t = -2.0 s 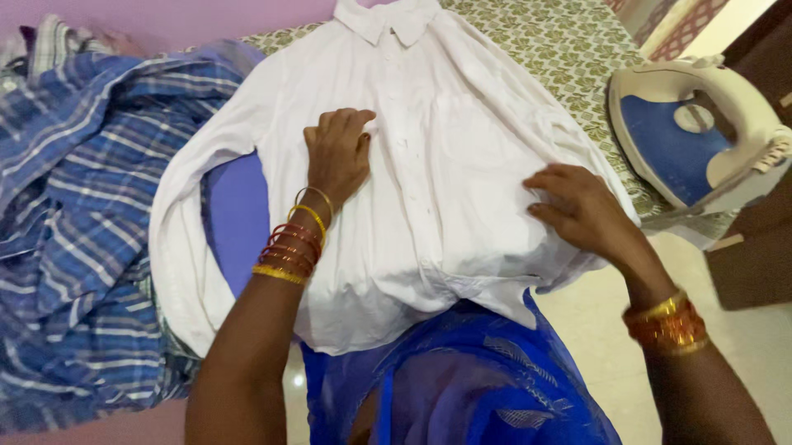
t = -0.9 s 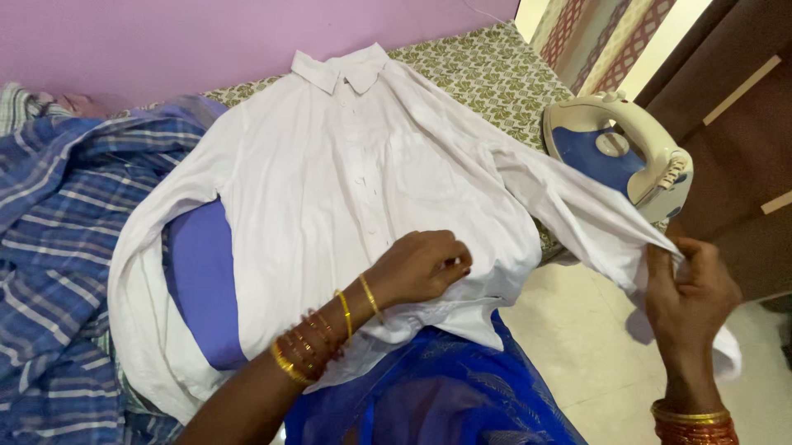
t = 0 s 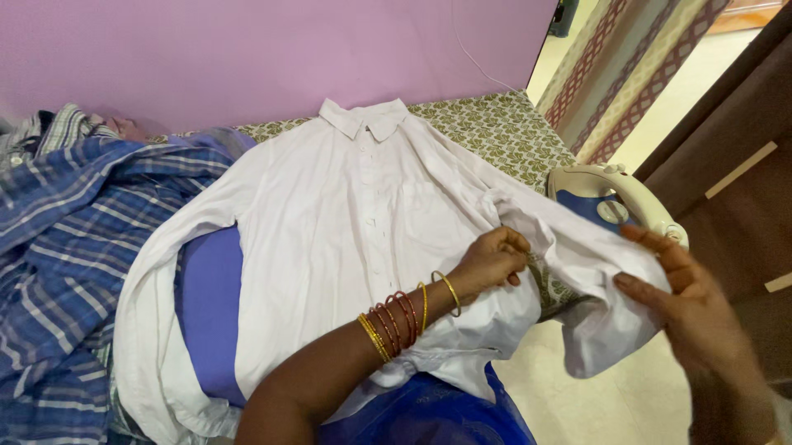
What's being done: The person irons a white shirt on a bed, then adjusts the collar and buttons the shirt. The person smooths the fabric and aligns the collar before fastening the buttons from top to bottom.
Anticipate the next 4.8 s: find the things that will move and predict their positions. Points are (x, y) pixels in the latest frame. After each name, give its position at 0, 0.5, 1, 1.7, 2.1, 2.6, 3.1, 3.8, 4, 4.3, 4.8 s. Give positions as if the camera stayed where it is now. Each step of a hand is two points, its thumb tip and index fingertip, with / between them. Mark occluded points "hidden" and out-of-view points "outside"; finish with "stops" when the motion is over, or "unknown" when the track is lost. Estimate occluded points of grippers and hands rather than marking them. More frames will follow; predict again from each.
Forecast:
white button-up shirt: (374, 232) (354, 223) (356, 220) (360, 217) (358, 221) (354, 212) (358, 211) (365, 225) (364, 221) (358, 216) (357, 217)
left hand: (521, 260)/(523, 242) (490, 231)/(486, 192) (477, 237)/(482, 225) (475, 233)/(475, 227) (474, 227)/(477, 218) (477, 236)/(474, 234) (478, 241)/(472, 243) (383, 224)/(378, 198) (367, 231)/(348, 194) (351, 186)/(344, 169) (346, 147)/(345, 147)
right hand: (623, 285)/(623, 240) (674, 85)/(675, 58) (535, 127)/(525, 110) (463, 145)/(467, 147) (459, 135)/(466, 137) (453, 121)/(473, 123) (417, 145)/(429, 133) (408, 151)/(411, 133) (379, 137)/(375, 130) (373, 141)/(370, 135) (371, 143)/(366, 139)

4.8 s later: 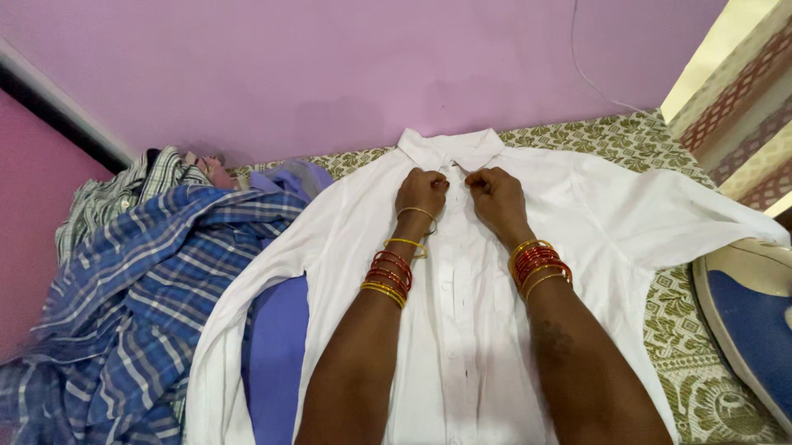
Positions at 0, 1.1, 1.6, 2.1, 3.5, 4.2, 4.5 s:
left hand: (444, 185)/(442, 184) (440, 182)/(440, 181) (443, 185)/(442, 185) (445, 190)/(445, 188) (442, 188)/(445, 188) (456, 199)/(447, 191) (463, 205)/(449, 190)
right hand: (475, 186)/(469, 181) (472, 188)/(466, 181) (474, 189)/(467, 183) (476, 189)/(469, 183) (453, 200)/(468, 198) (472, 178)/(473, 189) (462, 183)/(467, 191)

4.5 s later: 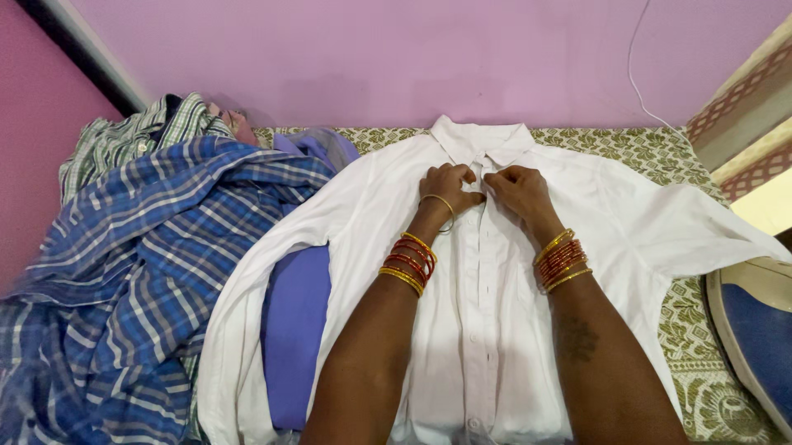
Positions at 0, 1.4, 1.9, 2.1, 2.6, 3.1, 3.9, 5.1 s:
left hand: (482, 202)/(470, 184) (464, 184)/(469, 183) (467, 189)/(471, 182) (465, 189)/(467, 178) (467, 185)/(468, 184) (489, 191)/(485, 190) (472, 188)/(467, 184) (474, 180)/(472, 182)
right hand: (488, 179)/(491, 188) (470, 197)/(492, 192) (473, 181)/(489, 184) (480, 186)/(490, 184) (499, 171)/(496, 170) (493, 175)/(496, 165) (493, 183)/(500, 164) (492, 183)/(499, 163)

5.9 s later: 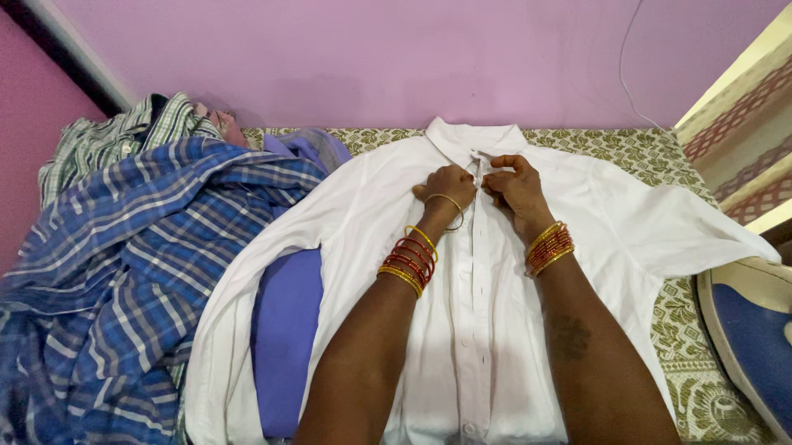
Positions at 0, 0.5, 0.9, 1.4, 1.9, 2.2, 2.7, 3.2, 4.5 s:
white button-up shirt: (471, 257) (472, 257) (472, 257) (473, 256) (472, 257) (472, 257) (471, 257) (471, 256) (483, 283)
left hand: (468, 183)/(468, 185) (470, 179)/(471, 182) (489, 180)/(475, 192) (472, 185)/(473, 186) (468, 184)/(470, 183) (469, 184)/(470, 186) (467, 184)/(470, 186) (467, 183)/(471, 183) (495, 264)/(495, 246)
right hand: (488, 179)/(493, 164) (488, 180)/(494, 165) (493, 178)/(495, 166) (491, 179)/(495, 166) (481, 184)/(494, 167) (482, 185)/(493, 167) (481, 188)/(484, 181) (477, 184)/(483, 179) (479, 212)/(491, 210)

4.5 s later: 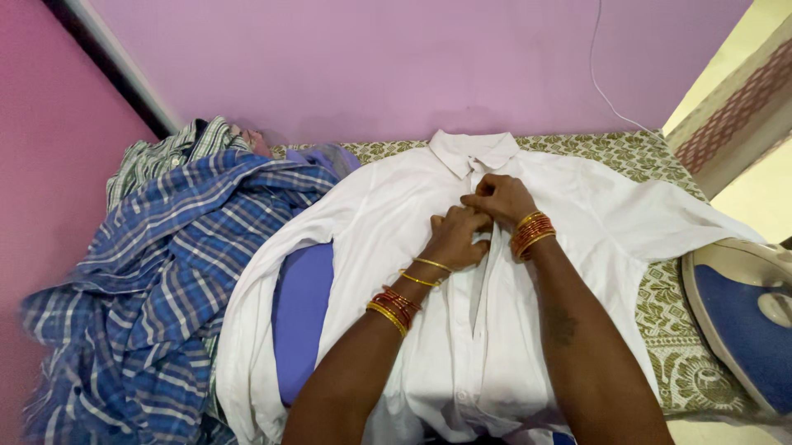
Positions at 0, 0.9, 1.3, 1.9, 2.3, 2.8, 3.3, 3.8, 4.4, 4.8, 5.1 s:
left hand: (484, 243)/(484, 227) (467, 221)/(460, 223) (475, 228)/(462, 220) (467, 225)/(462, 226) (471, 223)/(463, 223) (473, 221)/(473, 224) (471, 226)/(466, 228) stops
right hand: (469, 199)/(481, 197) (482, 207)/(486, 205) (491, 206)/(497, 204) (495, 224)/(495, 223) (487, 226)/(490, 229) (481, 222)/(488, 222) (486, 221)/(491, 223) (482, 221)/(496, 222) (484, 219)/(491, 219) (483, 219)/(488, 220) (484, 212)/(487, 219)

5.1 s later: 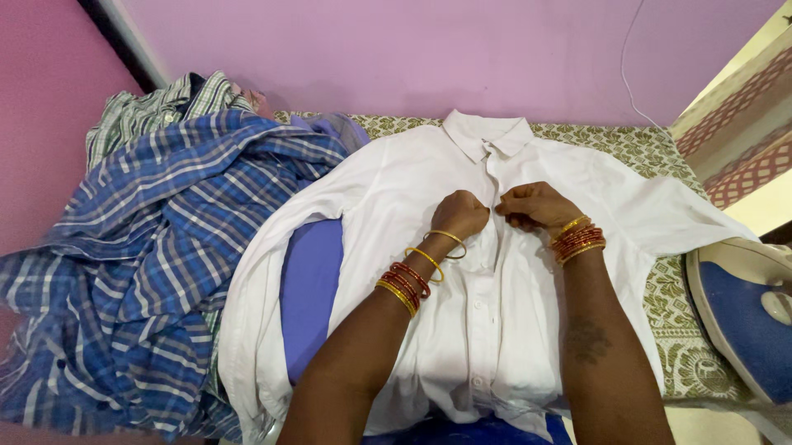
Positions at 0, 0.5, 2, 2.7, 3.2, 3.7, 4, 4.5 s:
white button-up shirt: (488, 244) (487, 242) (488, 242) (483, 242) (488, 247) (503, 265) (489, 282) (482, 282)
left hand: (480, 212)/(474, 222) (480, 208)/(473, 221) (486, 204)/(480, 214) (481, 206)/(480, 209) (487, 230)/(484, 213) (443, 416)/(432, 364) (355, 400)/(335, 365) (343, 413)/(340, 405)
right hand: (501, 204)/(503, 211) (499, 206)/(502, 208) (494, 213)/(496, 211) (499, 207)/(500, 211) (498, 217)/(512, 217) (526, 373)/(525, 330) (588, 417)/(621, 356) (604, 416)/(712, 391)

